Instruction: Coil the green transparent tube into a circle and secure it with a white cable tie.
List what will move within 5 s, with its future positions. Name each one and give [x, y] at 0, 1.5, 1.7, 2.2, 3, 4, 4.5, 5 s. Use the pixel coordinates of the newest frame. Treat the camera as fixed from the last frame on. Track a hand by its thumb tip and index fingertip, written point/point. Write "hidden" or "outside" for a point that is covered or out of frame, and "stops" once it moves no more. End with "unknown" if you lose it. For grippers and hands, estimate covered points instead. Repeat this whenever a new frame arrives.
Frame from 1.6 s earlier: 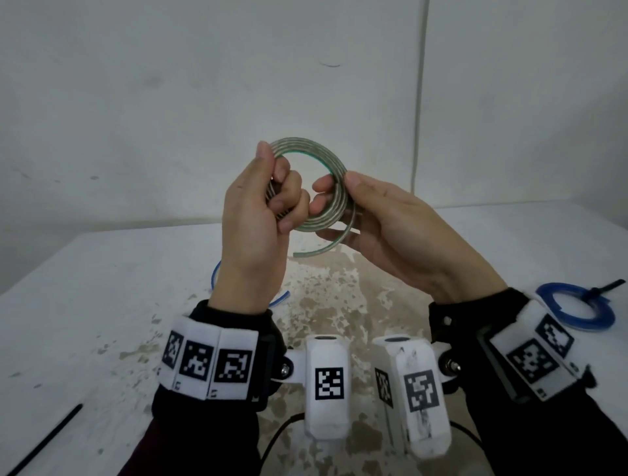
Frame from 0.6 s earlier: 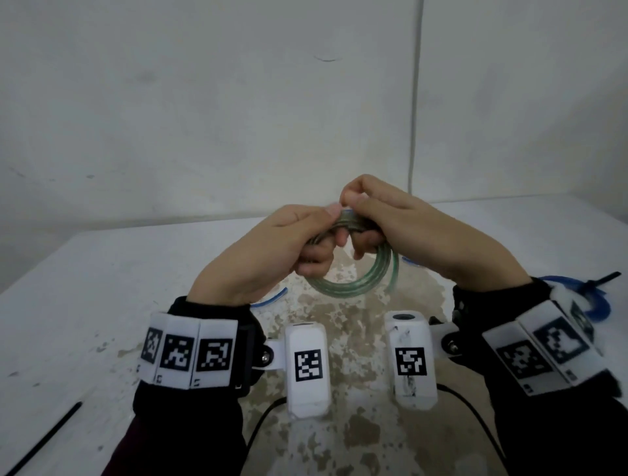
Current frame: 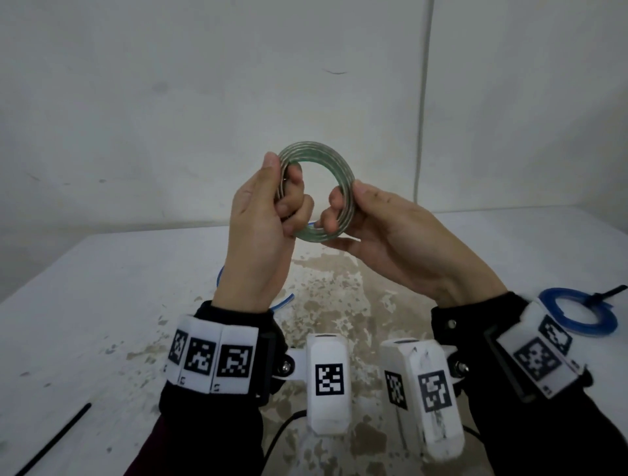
green transparent tube: [315, 191] [138, 398] [140, 402] [133, 412] [313, 273] [349, 249] [338, 243] [325, 231]
white cable tie: hidden hidden hidden [70, 399] [279, 209] [357, 237] [336, 206] [341, 188]
left hand: [271, 157]/[302, 183] [32, 462]/[22, 454] [29, 458]/[17, 456] [31, 410]/[23, 414] [277, 200]/[287, 203] [343, 206]/[344, 222] [325, 198]/[329, 210] [311, 184]/[322, 196]
right hand: [351, 182]/[333, 205] [149, 338]/[143, 379] [151, 342]/[146, 383] [145, 351]/[140, 392] [317, 227]/[331, 266] [355, 209]/[362, 247] [331, 226]/[329, 212] [341, 174]/[350, 217]

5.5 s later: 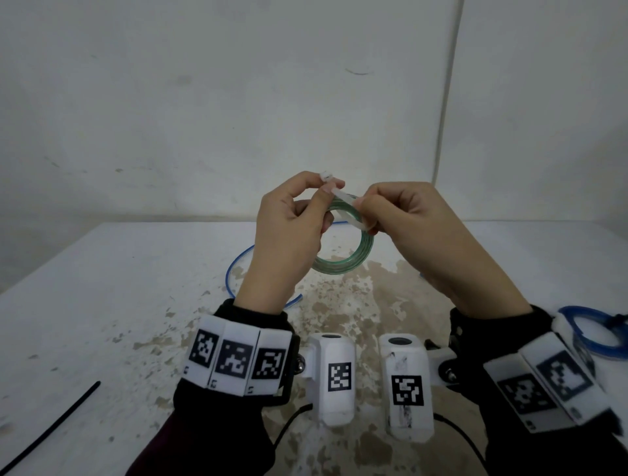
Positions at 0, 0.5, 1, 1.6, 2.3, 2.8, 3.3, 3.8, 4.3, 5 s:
green transparent tube: [339, 236] [341, 237] [342, 240] [343, 242] [341, 239] [328, 258] [352, 260] [357, 264] [358, 249] [363, 251]
white cable tie: [349, 201] [354, 203] [355, 202] [356, 203] [361, 205] [349, 224] [393, 218] [389, 200] [386, 198] [385, 189]
left hand: [330, 183]/[342, 186] [336, 186]/[344, 194] [337, 189]/[348, 206] [338, 190]/[349, 207] [347, 192]/[352, 209] [348, 209]/[359, 224] [375, 213]/[391, 219] [367, 204]/[385, 224] [362, 193]/[384, 202] [375, 187]/[387, 214]
right hand: [359, 200]/[366, 231] [360, 197]/[367, 228] [359, 194]/[365, 228] [362, 195]/[366, 227] [363, 186]/[372, 221] [353, 197]/[347, 211] [385, 182]/[382, 199] [407, 148]/[389, 183] [393, 166]/[400, 182] [376, 178]/[391, 188]

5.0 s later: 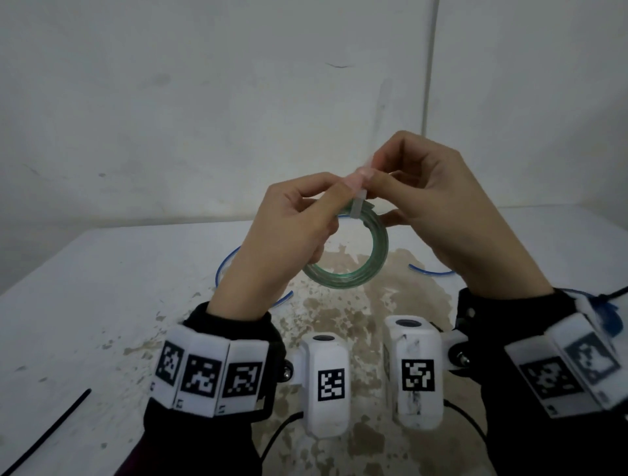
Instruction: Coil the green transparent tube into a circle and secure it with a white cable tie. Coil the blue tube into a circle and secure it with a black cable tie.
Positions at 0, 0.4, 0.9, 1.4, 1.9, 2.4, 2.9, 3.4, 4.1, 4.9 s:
green transparent tube: [344, 244] [352, 247] [338, 253] [384, 236] [355, 224] [347, 237] [330, 259] [330, 251] [327, 257] [584, 310]
white cable tie: [363, 182] [380, 158] [362, 174] [407, 173] [368, 187] [354, 197] [353, 191] [345, 208] [365, 198] [549, 268]
left hand: [353, 180]/[365, 207] [374, 195]/[361, 221] [351, 202]/[363, 224] [353, 232]/[367, 234] [335, 217]/[345, 218] [331, 206]/[344, 212] [333, 210]/[342, 231] [340, 193]/[351, 211] [359, 208]/[356, 226] [414, 273]/[423, 279]
right hand: [354, 171]/[369, 180] [361, 171]/[376, 179] [350, 182]/[361, 187] [395, 164]/[402, 172] [372, 197]/[366, 193] [362, 204]/[353, 221] [342, 208]/[355, 214] [348, 194]/[356, 205] [356, 192]/[357, 215] [538, 293]/[561, 292]

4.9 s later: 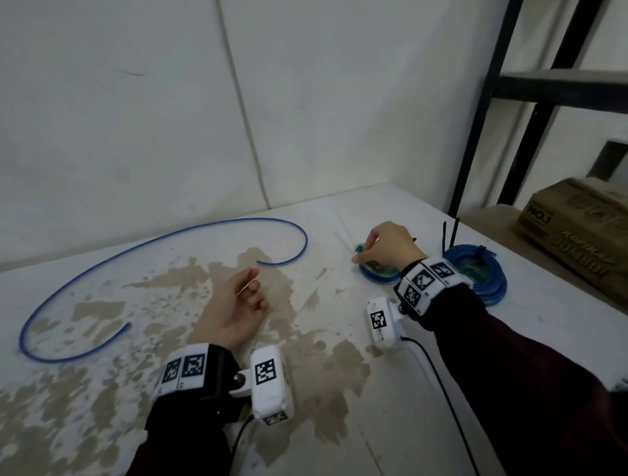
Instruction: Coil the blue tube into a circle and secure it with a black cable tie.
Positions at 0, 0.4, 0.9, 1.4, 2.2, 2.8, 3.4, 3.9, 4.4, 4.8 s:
green transparent tube: [379, 265] [379, 269] [390, 259] stops
white cable tie: [350, 238] [358, 244] hidden hidden hidden hidden [297, 246] [297, 246] [297, 246] hidden
blue tube: [152, 240] [152, 240] [142, 241] [161, 247] [145, 227] [147, 232] [162, 274] [169, 248] [163, 242] [158, 246]
left hand: [251, 270]/[257, 273] [246, 278]/[251, 282] [247, 280]/[254, 282] [215, 236]/[236, 239] [119, 196]/[144, 217] [119, 197]/[138, 229] [129, 199]/[129, 250] [141, 210]/[154, 239] [132, 211]/[134, 243] [128, 216]/[160, 247]
right hand: [351, 259]/[366, 254] [356, 262]/[374, 253] [294, 268]/[291, 259] [216, 233]/[223, 238] [158, 188]/[155, 204] [142, 210]/[153, 197] [135, 229]/[133, 230] [149, 212]/[152, 216] [148, 202]/[154, 234] [156, 208]/[144, 241]

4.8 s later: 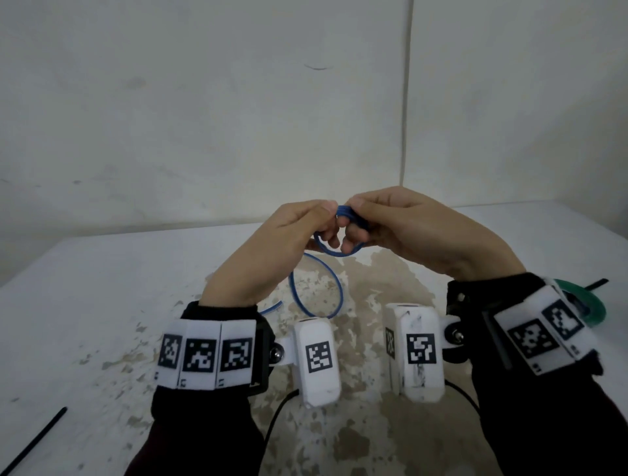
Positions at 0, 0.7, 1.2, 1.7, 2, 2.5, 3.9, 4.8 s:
blue tube: [339, 236] [340, 219] [342, 232] [343, 231] [336, 225] [338, 231] [340, 226] [346, 238]
left hand: [333, 204]/[344, 237] [325, 178]/[320, 228] [339, 187]/[334, 233] [334, 190]/[329, 234] [333, 186]/[324, 232] [328, 189]/[316, 230] [327, 181]/[331, 228] [340, 197]/[340, 240]
right hand: [349, 198]/[337, 230] [354, 188]/[346, 212] [346, 185]/[342, 224] [346, 192]/[338, 228] [355, 195]/[346, 222] [349, 183]/[341, 221] [347, 181]/[343, 214] [348, 195]/[344, 233]

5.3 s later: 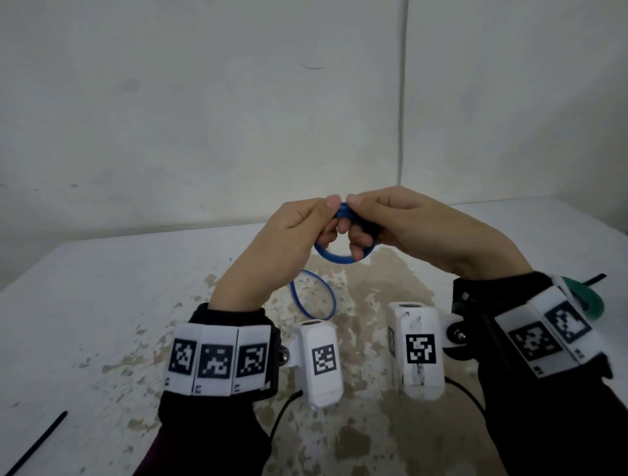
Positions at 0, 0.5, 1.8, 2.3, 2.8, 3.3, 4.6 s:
blue tube: [345, 234] [350, 208] [346, 225] [342, 211] [342, 225] [346, 208] [349, 207]
left hand: [334, 193]/[337, 235] [332, 180]/[332, 224] [334, 185]/[323, 233] [320, 168]/[320, 215] [328, 176]/[317, 225] [322, 164]/[321, 218] [322, 168]/[332, 218]
right hand: [348, 194]/[340, 233] [352, 165]/[347, 201] [350, 187]/[342, 212] [346, 173]/[333, 195] [352, 188]/[337, 206] [354, 170]/[353, 198] [357, 161]/[354, 194]

